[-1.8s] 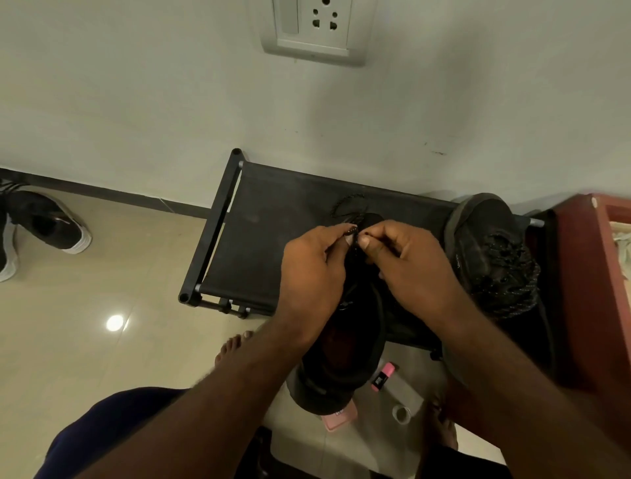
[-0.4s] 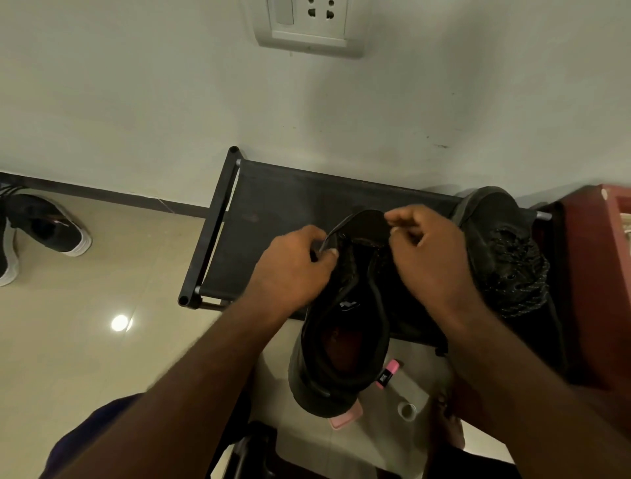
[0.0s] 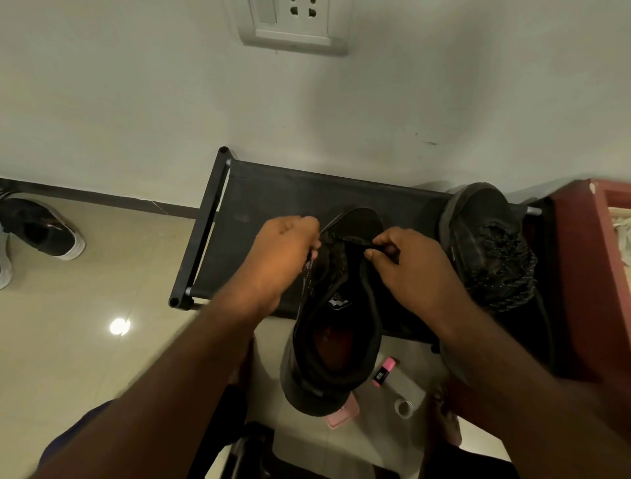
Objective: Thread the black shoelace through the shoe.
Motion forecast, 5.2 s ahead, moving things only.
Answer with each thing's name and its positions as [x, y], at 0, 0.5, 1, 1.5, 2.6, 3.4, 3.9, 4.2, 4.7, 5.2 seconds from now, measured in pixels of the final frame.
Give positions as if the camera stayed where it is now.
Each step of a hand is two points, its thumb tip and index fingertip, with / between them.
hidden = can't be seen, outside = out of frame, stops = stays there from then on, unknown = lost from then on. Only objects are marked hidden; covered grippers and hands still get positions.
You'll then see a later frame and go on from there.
black speckled shoelace: [342, 243] [345, 246] [346, 245] [349, 245] [351, 245] [384, 225] [348, 204] [360, 235] [354, 217] [322, 219]
left hand: [311, 229]/[319, 245] [320, 247]/[320, 255] [321, 245]/[327, 257] [317, 245]/[322, 254] [324, 246]/[327, 256] [365, 247]/[359, 203] [292, 210]/[296, 203] [349, 222]/[359, 207] [331, 206]/[320, 204] [327, 231]/[329, 243]
right hand: [368, 249]/[372, 241] [370, 250]/[396, 270] [368, 251]/[382, 267] [378, 253]/[383, 268] [375, 251]/[379, 267] [397, 219]/[386, 200] [432, 205]/[422, 194] [365, 239]/[372, 232] [380, 209]/[382, 218] [354, 230]/[343, 225]

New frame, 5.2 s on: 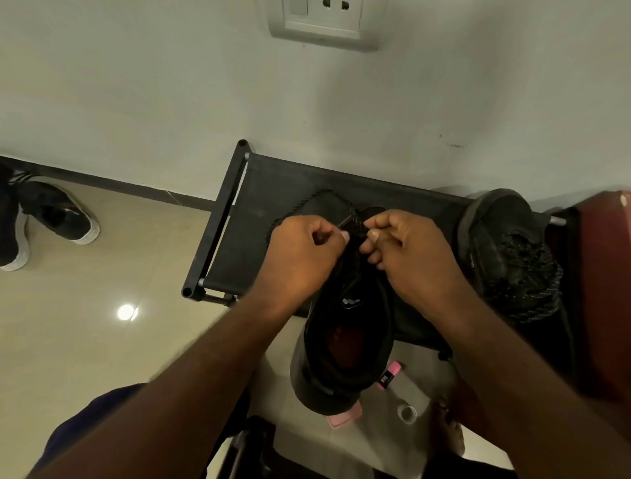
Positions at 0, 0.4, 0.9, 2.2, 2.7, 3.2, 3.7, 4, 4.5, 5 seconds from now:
black speckled shoelace: [340, 217] [316, 217] [317, 215] [317, 215] [318, 216] [315, 213] [314, 217] stops
left hand: [345, 230]/[346, 242] [347, 259]/[345, 263] [347, 257]/[350, 260] [346, 258]/[343, 255] [348, 245]/[342, 253] [348, 243]/[342, 250] [347, 250]/[347, 255] [346, 255]/[347, 257] [359, 273]/[330, 250] [355, 272]/[334, 251]
right hand: [372, 230]/[361, 225] [360, 230]/[354, 229] [365, 239]/[358, 222] [343, 245]/[351, 245] [352, 245]/[358, 247] [352, 246]/[350, 244] [358, 247]/[357, 241] [352, 249]/[352, 245] [357, 250]/[363, 238] [350, 247]/[361, 235]

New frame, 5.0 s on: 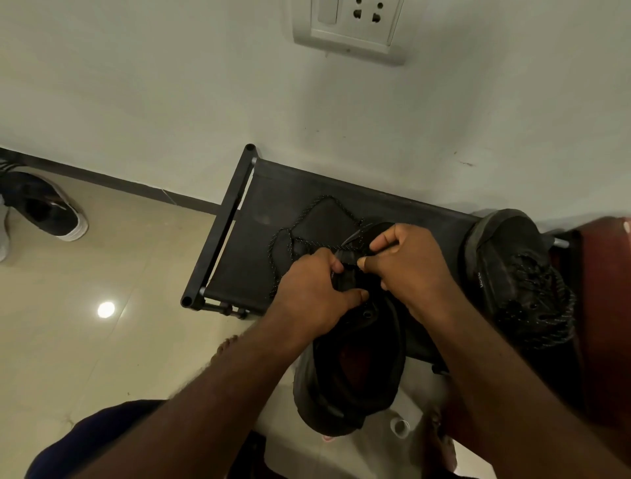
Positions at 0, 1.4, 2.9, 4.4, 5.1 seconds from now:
black speckled shoelace: [323, 231] [322, 235] [316, 239] [324, 257] [331, 249]
left hand: [366, 288]/[344, 265] [368, 270]/[350, 276] [355, 270]/[351, 278] [370, 311]/[372, 319] [350, 272]/[342, 284]
right hand: [360, 261]/[372, 250] [363, 267]/[381, 255] [361, 248]/[356, 251] [360, 276]/[362, 241] [376, 272]/[360, 245]

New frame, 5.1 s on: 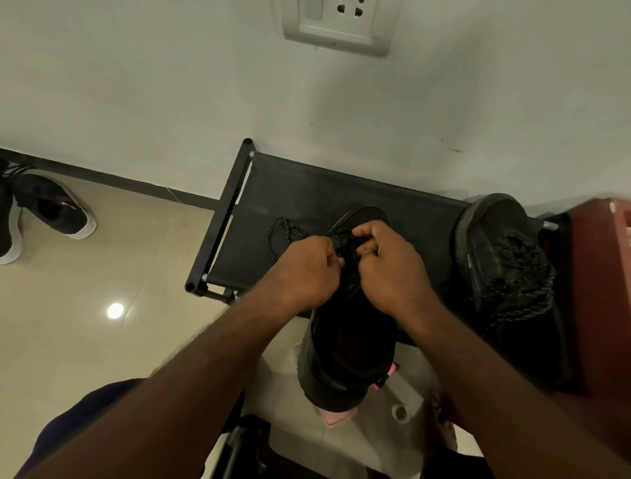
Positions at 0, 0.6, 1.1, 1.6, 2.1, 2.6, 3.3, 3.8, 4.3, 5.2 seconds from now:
black speckled shoelace: [325, 233] [337, 241] [350, 234] [343, 251] [331, 251] [340, 245] [332, 236] [343, 247] [327, 248] [330, 221]
left hand: [343, 254]/[336, 266] [338, 240]/[332, 242] [356, 178]/[351, 203] [343, 257]/[330, 270] [318, 253]/[305, 267] [327, 229]/[335, 236] [298, 188]/[302, 169] [347, 255]/[337, 268] [326, 273]/[314, 283] [324, 176]/[334, 160]
right hand: [369, 255]/[353, 230] [368, 252]/[358, 224] [361, 255]/[356, 233] [364, 252]/[360, 223] [398, 244]/[385, 220] [386, 238]/[378, 220] [366, 247]/[354, 237] [365, 251]/[363, 219] [369, 247]/[367, 216] [324, 231]/[322, 204]

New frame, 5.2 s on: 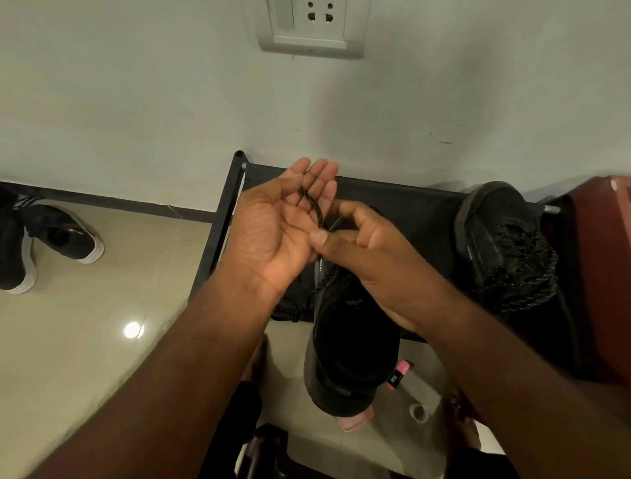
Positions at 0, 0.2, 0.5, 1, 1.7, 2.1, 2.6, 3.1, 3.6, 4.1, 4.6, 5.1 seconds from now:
black speckled shoelace: [319, 225] [342, 199] [370, 232] [387, 227] [392, 244] [388, 241] [383, 246] [382, 249] [381, 249] [381, 246] [384, 234] [384, 220]
left hand: [308, 182]/[319, 164] [277, 210]/[282, 198] [348, 191]/[353, 226] [370, 217]/[364, 228] [387, 270]/[387, 251] [386, 270]/[386, 252] [386, 272]/[380, 254] [383, 274]/[378, 262] [389, 270]/[383, 265] [379, 253]/[368, 253] [380, 255]/[370, 252] [384, 255]/[373, 247]
right hand: [312, 236]/[310, 209] [412, 183]/[403, 163] [384, 204]/[384, 202] [430, 190]/[419, 207] [393, 250]/[393, 249] [386, 250]/[393, 251] [382, 252]/[387, 254] [384, 257]/[385, 266] [381, 260]/[380, 265] [377, 252]/[381, 265] [391, 232]/[392, 249] [389, 229]/[395, 215]

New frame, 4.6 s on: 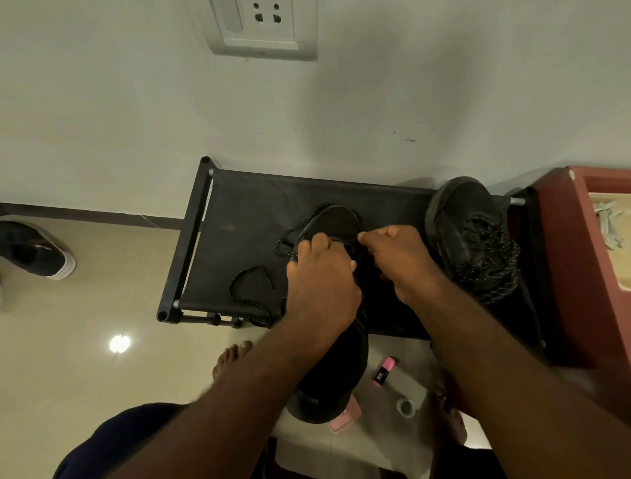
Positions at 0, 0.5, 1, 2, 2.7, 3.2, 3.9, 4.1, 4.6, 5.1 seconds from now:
black speckled shoelace: [354, 235] [354, 221] [341, 229] [363, 255] [370, 261] [357, 262] [331, 253] [330, 254] [333, 252] [334, 251]
left hand: [350, 257]/[341, 254] [353, 257]/[343, 249] [341, 248]/[341, 249] [359, 272]/[355, 250] [358, 271]/[354, 254] [336, 249]/[324, 228] [318, 259]/[312, 273] [300, 258]/[305, 265] [310, 251]/[310, 261] [312, 253]/[317, 243]
right hand: [361, 232]/[362, 249] [359, 230]/[364, 215] [345, 277]/[342, 263] [375, 228]/[377, 256] [385, 230]/[413, 265] [386, 277]/[372, 262] [339, 258]/[362, 275] [352, 262]/[363, 277] [358, 256]/[361, 270] [359, 257]/[369, 276]

